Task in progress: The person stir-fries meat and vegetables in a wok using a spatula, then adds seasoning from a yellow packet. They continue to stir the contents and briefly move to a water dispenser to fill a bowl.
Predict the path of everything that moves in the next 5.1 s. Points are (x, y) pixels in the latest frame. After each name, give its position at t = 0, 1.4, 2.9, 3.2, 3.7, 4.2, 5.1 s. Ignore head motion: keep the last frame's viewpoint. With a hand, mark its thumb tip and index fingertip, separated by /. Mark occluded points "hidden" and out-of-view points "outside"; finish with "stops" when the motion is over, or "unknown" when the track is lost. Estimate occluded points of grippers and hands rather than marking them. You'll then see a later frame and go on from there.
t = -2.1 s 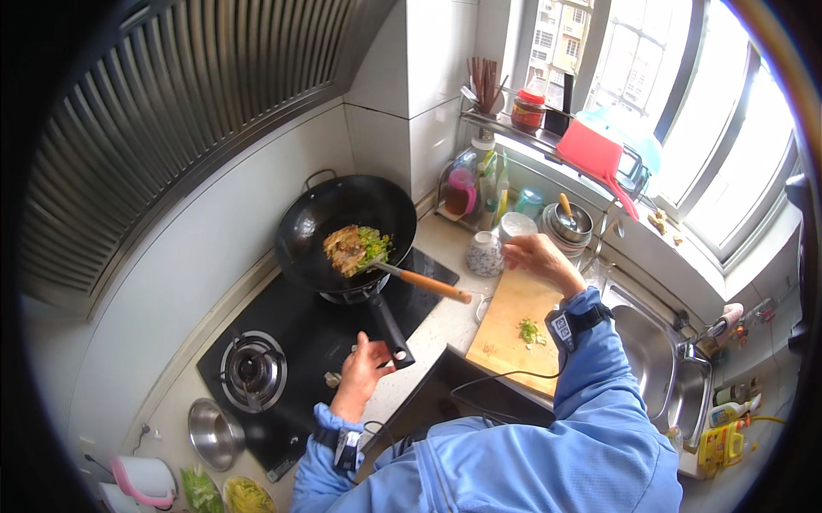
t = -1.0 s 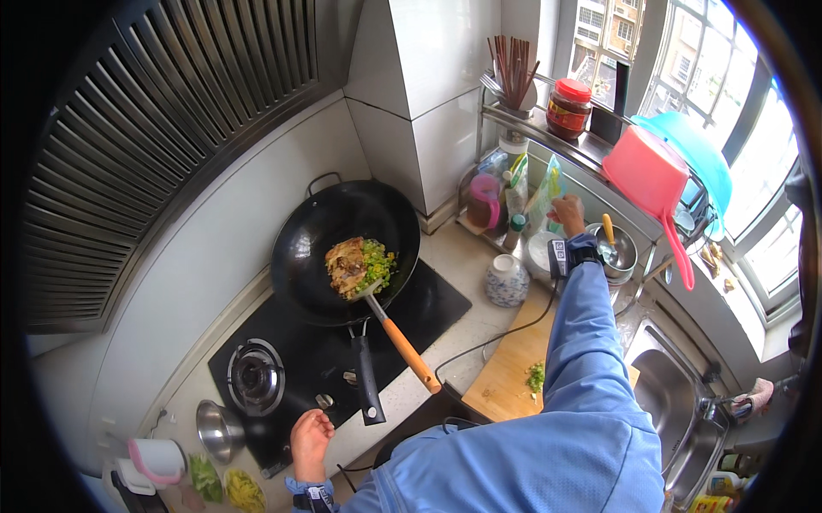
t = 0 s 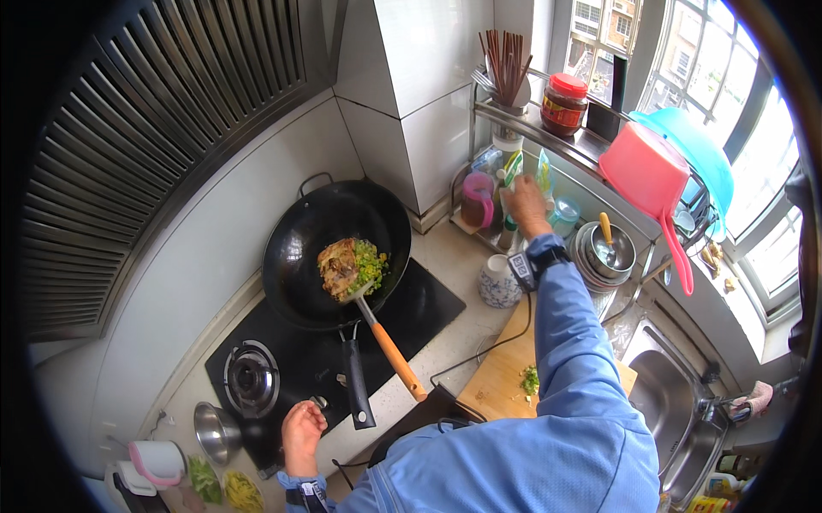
yellow seasoning pouch: hidden hidden (531, 164) (531, 172) (529, 186) (516, 227) (267, 382)
left hand: (303, 406)/(309, 405) (305, 413)/(312, 411) (307, 417)/(314, 418) (309, 410)/(316, 412) (305, 403)/(311, 402) (286, 400)/(294, 400) (269, 419)/(287, 380)
right hand: (504, 193)/(517, 182) (510, 194)/(521, 186) (520, 174)/(519, 173) (528, 168)/(530, 172) (540, 185)/(545, 187) (550, 219)/(555, 222) (273, 392)/(281, 381)

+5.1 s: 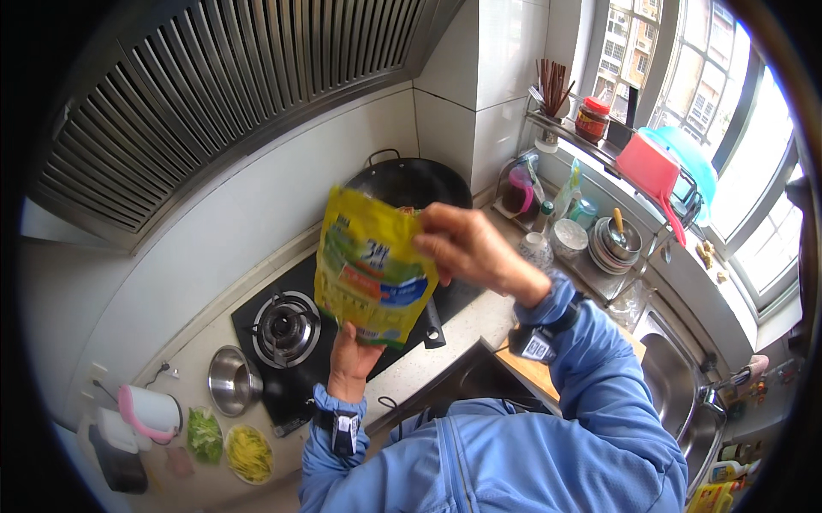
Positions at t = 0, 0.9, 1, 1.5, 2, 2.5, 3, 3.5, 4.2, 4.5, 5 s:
yellow seasoning pouch: (374, 268) (347, 324) (345, 325) (346, 330) (353, 324) (339, 312) (360, 311) (347, 287) (353, 263) (360, 260) (327, 244)
small white pouch cap: hidden hidden (401, 307) (396, 316) (404, 302) (401, 288) hidden hidden (419, 232) (426, 233) (504, 232)
left hand: (347, 324)/(364, 295) (334, 369)/(332, 339) (333, 370)/(329, 341) (331, 371)/(333, 345) (331, 364)/(331, 342) (327, 358)/(318, 332) (331, 333)/(354, 325) (319, 323)/(323, 303) (323, 299)/(325, 280) (329, 298)/(327, 278) (309, 269)/(305, 257)
right hand: (417, 241)/(418, 241) (395, 309)/(399, 302) (400, 300)/(406, 302) (399, 320)/(401, 312) (404, 302)/(408, 300) (402, 277)/(402, 287) (388, 283)/(386, 276) (401, 252)/(411, 252) (416, 235)/(410, 223) (426, 229)/(424, 228) (506, 233)/(504, 221)

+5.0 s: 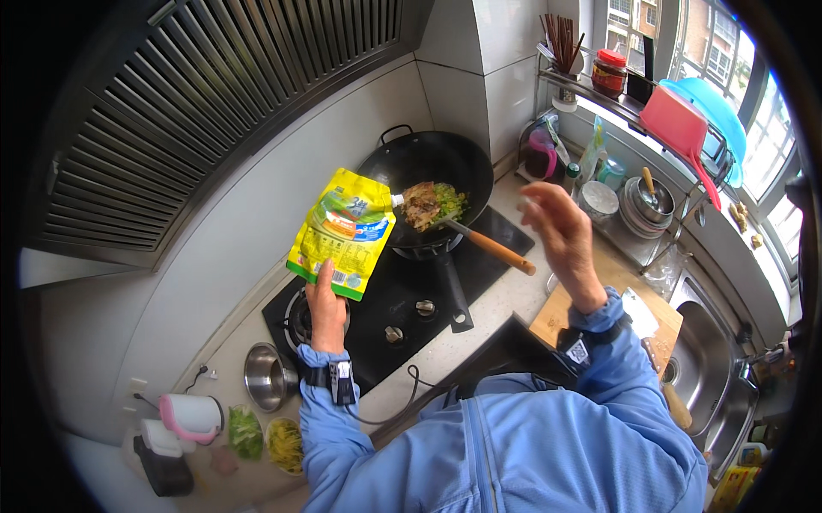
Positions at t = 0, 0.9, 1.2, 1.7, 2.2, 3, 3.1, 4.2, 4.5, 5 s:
yellow seasoning pouch: (343, 233) (344, 194) (344, 191) (346, 184) (348, 198) (339, 180) (342, 183) (346, 198) (344, 204) (398, 228)
small white pouch cap: (524, 205) (565, 237) (561, 235) (566, 236) (567, 236) (561, 235) (560, 236) (562, 238) (556, 213) (468, 162)
left hand: (327, 262)/(323, 249) (336, 210)/(327, 203) (334, 206)/(326, 200) (338, 203)/(330, 197) (339, 212)/(331, 207) (333, 198)/(326, 193) (336, 197)/(330, 194) (339, 215)/(330, 210) (331, 227)/(328, 222) (370, 259)/(378, 249)
right hand: (526, 207)/(523, 194) (568, 239)/(566, 231) (565, 237)/(563, 230) (570, 237)/(567, 229) (572, 238)/(569, 230) (565, 236)/(562, 229) (565, 235)/(562, 229) (566, 237)/(562, 231) (559, 219)/(556, 206) (476, 173)/(468, 159)

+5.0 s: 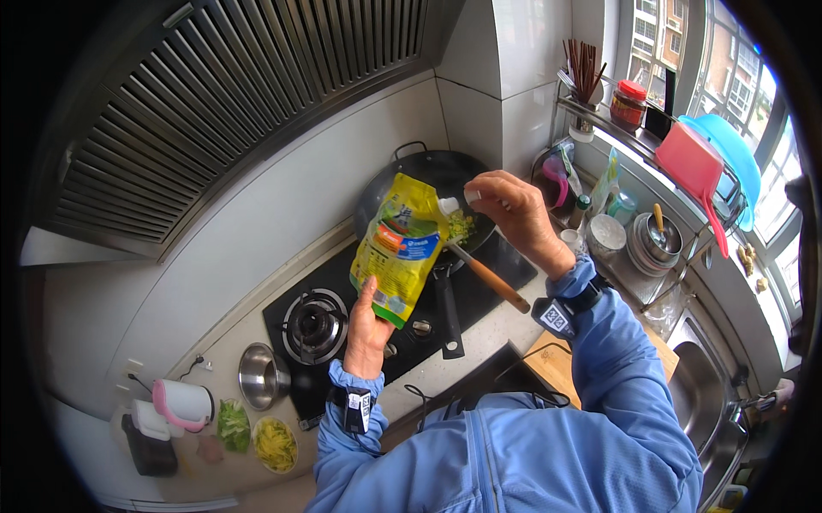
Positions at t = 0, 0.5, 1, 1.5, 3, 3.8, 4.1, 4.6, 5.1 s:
yellow seasoning pouch: (401, 250) (404, 258) (412, 270) (407, 275) (624, 184) (600, 171) (603, 178) (600, 175) (566, 184)
small white pouch cap: (473, 195) (469, 213) (475, 230) (488, 242) (652, 198) (611, 183) hidden hidden hidden
left hand: (370, 278)/(379, 267) (374, 288)/(386, 275) (378, 298)/(389, 283) (378, 306)/(387, 287) (365, 306)/(382, 306) (348, 369)/(357, 367) (358, 371)/(367, 369) (374, 362)/(384, 362) (404, 350)/(415, 352)
right hand: (480, 206)/(473, 192) (474, 219)/(467, 206) (469, 220)/(487, 232) (485, 235)/(491, 240) (631, 197)/(629, 192) (595, 188)/(597, 179) (592, 195)/(593, 180) (589, 187)/(591, 191) (512, 273)/(509, 258)

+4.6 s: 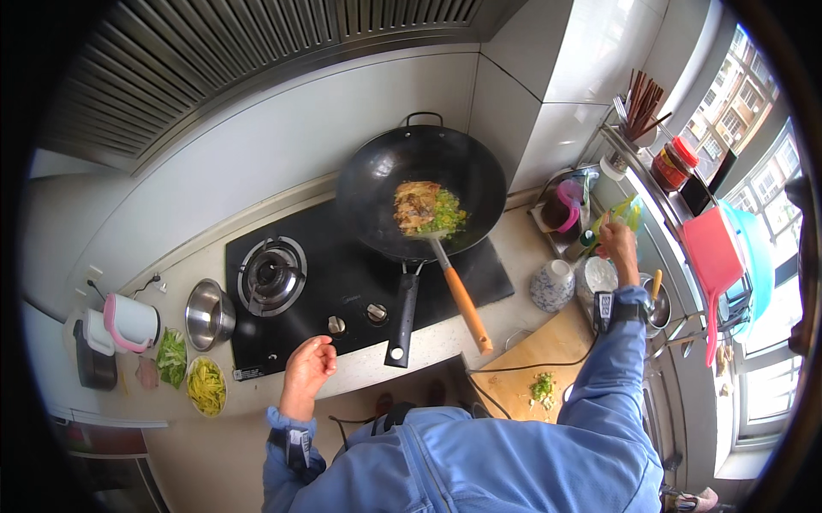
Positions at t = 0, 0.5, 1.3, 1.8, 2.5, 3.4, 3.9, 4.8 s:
metal spatula with wooden handle: (453, 278) (453, 278) (475, 224) (482, 215) (497, 201) (475, 226) (468, 198) (493, 213)
meat and chopped green vegetables: (429, 209) (429, 209) (429, 209) (426, 209) (423, 209) (409, 211) stops
left hand: (317, 339)/(327, 340) (351, 334)/(362, 340) (352, 333)/(359, 340) (337, 332)/(345, 339) (335, 333)/(343, 339) (337, 337)/(345, 344) (340, 336)/(348, 343) (349, 338)/(357, 345)
right hand: (601, 227)/(601, 231) (487, 305)/(490, 287) (527, 250)/(523, 226) (523, 206)/(533, 209) (538, 190)/(542, 186) (503, 219)/(540, 217) (514, 194)/(528, 192) (516, 215)/(539, 208)

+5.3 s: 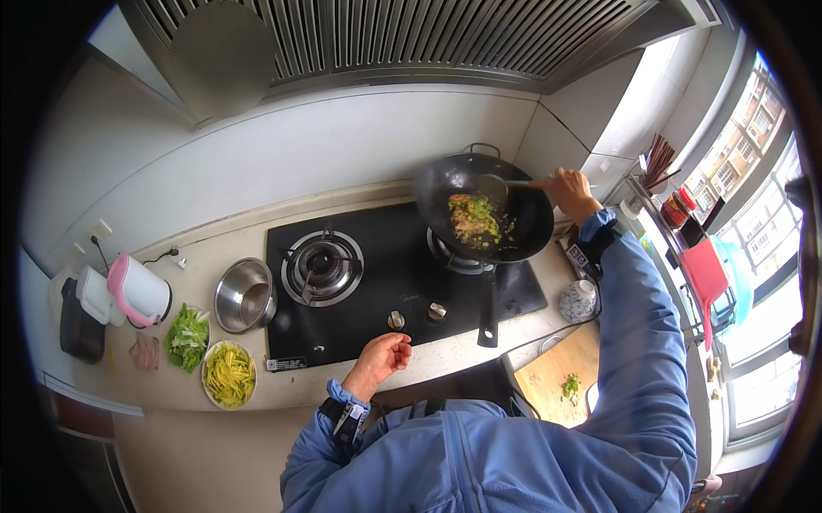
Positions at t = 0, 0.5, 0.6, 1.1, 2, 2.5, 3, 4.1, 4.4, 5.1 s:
metal spatula with wooden handle: (521, 185) (501, 189) (503, 188) (519, 200) (537, 241) (532, 265) (534, 270) stops
small steel bowl: hidden hidden hidden hidden (654, 320) (654, 320) (654, 320) (652, 320) (663, 320) (635, 381)
small ladle with yellow handle: hidden hidden hidden hidden (658, 306) (658, 306) (658, 306) (656, 306) (667, 304) (632, 371)
left hand: (400, 335)/(407, 341) (396, 334)/(403, 341) (395, 335)/(403, 341) (393, 336)/(401, 341) (398, 343)/(405, 349) (400, 354)/(405, 361) (391, 352)/(392, 358) (418, 372)/(420, 384) (458, 376)/(457, 387) (586, 348)/(585, 353)
right hand: (551, 185)/(533, 181) (524, 191)/(510, 183) (526, 190)/(514, 181) (539, 206)/(527, 198) (568, 267)/(565, 248) (563, 295)/(564, 277) (589, 313)/(592, 298) (643, 328)/(641, 329) (648, 332)/(649, 334) (616, 408)/(621, 412)

